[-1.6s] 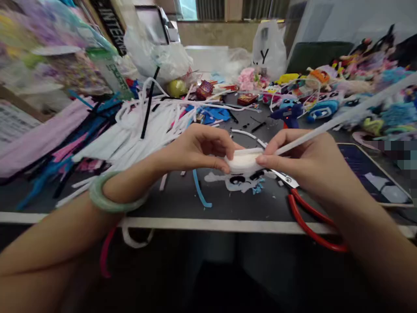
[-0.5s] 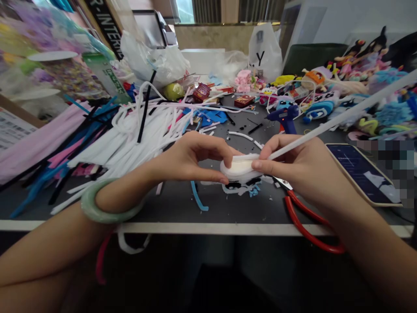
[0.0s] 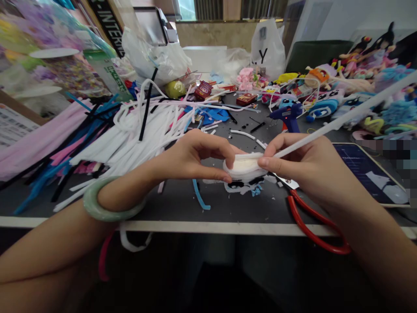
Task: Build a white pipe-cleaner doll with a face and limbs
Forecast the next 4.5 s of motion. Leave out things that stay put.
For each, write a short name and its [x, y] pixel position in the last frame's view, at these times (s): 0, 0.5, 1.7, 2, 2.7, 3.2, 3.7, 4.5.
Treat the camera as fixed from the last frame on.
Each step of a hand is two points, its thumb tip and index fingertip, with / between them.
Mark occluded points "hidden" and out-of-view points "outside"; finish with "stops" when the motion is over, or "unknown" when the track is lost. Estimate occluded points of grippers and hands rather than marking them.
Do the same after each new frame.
left hand: [228, 184]/[233, 175] [228, 185]/[231, 176] [241, 181]/[236, 173] [241, 180]/[238, 175] [239, 177]/[242, 169] unknown
right hand: [255, 164]/[264, 164] [261, 163]/[272, 164] [263, 166]/[273, 167] [264, 166]/[273, 168] [263, 168]/[272, 167] [277, 189]/[307, 203] [257, 175]/[253, 171] [254, 174]/[251, 175]

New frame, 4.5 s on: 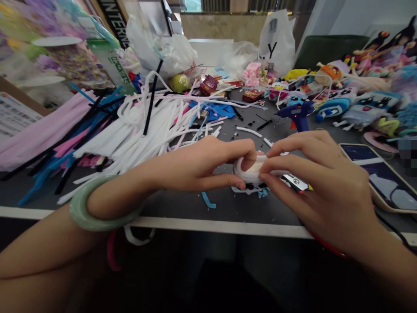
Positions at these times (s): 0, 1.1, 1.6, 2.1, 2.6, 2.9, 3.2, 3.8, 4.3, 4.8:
white oval pipe-cleaner doll piece with long tail: [253, 169] [254, 170] [255, 172] [255, 172] [255, 171] [256, 166] [256, 166] [258, 163] stops
left hand: [248, 186]/[244, 173] [251, 186]/[245, 177] [248, 181]/[253, 182] [247, 178]/[257, 186] [251, 185]/[250, 180] [253, 186]/[243, 179] [250, 183]/[244, 176] [246, 176]/[250, 170] [248, 174]/[254, 170] [250, 176]/[253, 171]
right hand: [266, 173]/[263, 174] [267, 171]/[265, 171] [267, 170]/[263, 169] [267, 171]/[264, 170] [267, 171]/[263, 170] [268, 171]/[263, 169] [270, 168]/[265, 170] [273, 167]/[267, 169] stops

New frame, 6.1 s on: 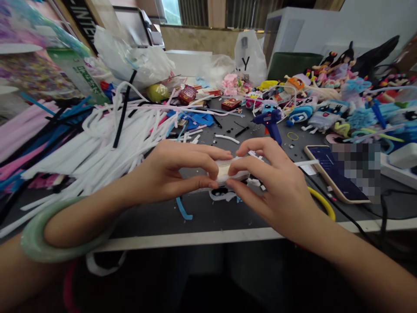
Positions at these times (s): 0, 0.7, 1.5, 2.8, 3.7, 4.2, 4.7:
left hand: [217, 184]/[216, 186] [217, 187]/[214, 188] [217, 186]/[215, 187] [220, 190]/[220, 182] [222, 189]/[227, 180] stops

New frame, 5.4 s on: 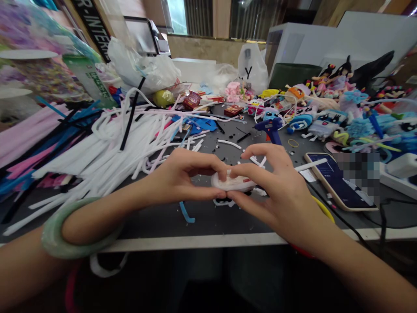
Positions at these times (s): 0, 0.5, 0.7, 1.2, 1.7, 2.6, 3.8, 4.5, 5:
right hand: [236, 189]/[230, 176] [236, 189]/[229, 176] [235, 189]/[228, 177] [237, 190]/[228, 177] [237, 189]/[231, 176] [240, 186]/[242, 174] [241, 190]/[239, 181] stops

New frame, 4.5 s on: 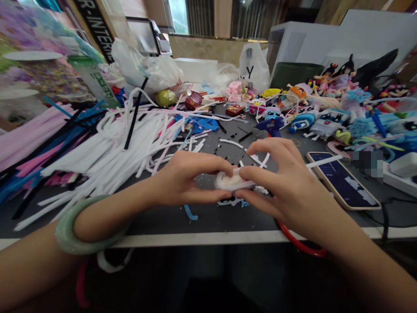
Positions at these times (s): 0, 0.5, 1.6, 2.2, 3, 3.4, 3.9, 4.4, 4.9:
left hand: [229, 194]/[232, 179] [228, 195]/[234, 181] [229, 194]/[234, 182] [231, 200]/[233, 185] [232, 199]/[231, 187] [231, 198]/[233, 188] [231, 198]/[232, 187] [232, 197]/[231, 189] [230, 199]/[233, 192]
right hand: [243, 188]/[240, 179] [243, 188]/[241, 180] [245, 190]/[246, 182] [241, 194]/[233, 177] [238, 193]/[231, 175] [235, 196]/[232, 175] [235, 198]/[234, 176] [240, 197]/[237, 177] [243, 192]/[239, 184]

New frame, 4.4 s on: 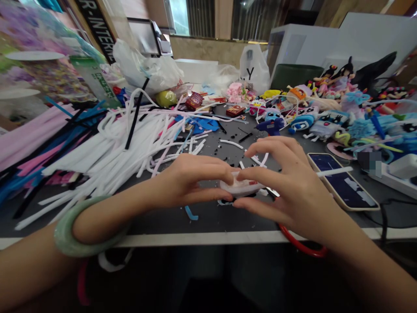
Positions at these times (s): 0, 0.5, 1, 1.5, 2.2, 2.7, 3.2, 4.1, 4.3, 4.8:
left hand: [232, 197]/[232, 189] [231, 199]/[233, 192] [232, 200]/[235, 185] [232, 201]/[233, 182] [231, 198]/[231, 178] [232, 197]/[237, 176] stops
right hand: [240, 197]/[237, 177] [244, 192]/[239, 184] [255, 182]/[242, 183] [254, 185]/[241, 185] [257, 182]/[247, 181] [271, 178]/[265, 173] [271, 181]/[265, 183] [274, 176]/[259, 181] [274, 175]/[261, 182] [271, 173]/[261, 182]

